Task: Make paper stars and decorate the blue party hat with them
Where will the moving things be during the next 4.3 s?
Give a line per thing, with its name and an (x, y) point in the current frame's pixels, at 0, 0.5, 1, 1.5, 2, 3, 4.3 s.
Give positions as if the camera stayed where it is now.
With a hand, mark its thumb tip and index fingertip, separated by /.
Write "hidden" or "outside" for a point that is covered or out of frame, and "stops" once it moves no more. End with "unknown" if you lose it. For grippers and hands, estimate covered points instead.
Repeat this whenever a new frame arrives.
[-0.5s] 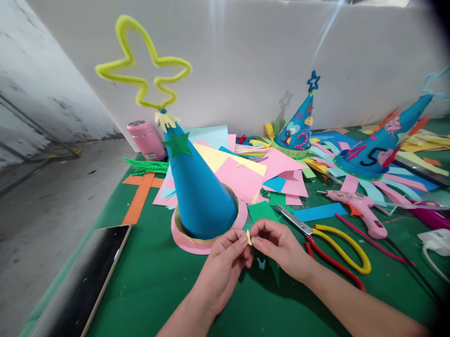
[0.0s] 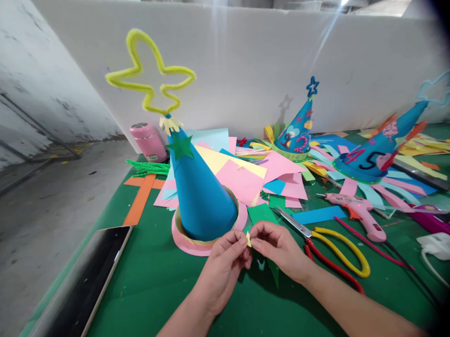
left hand: (248, 236)/(250, 247) (247, 237)/(245, 248) (257, 244)/(257, 248) (250, 238)/(253, 250) (254, 243)/(251, 255) (246, 239)/(242, 250) (248, 238)/(244, 250)
right hand: (251, 240)/(252, 242) (251, 240)/(249, 244) (253, 243)/(253, 247) (252, 234)/(255, 246) (252, 236)/(254, 244) (254, 241)/(253, 243) (260, 227)/(257, 240)

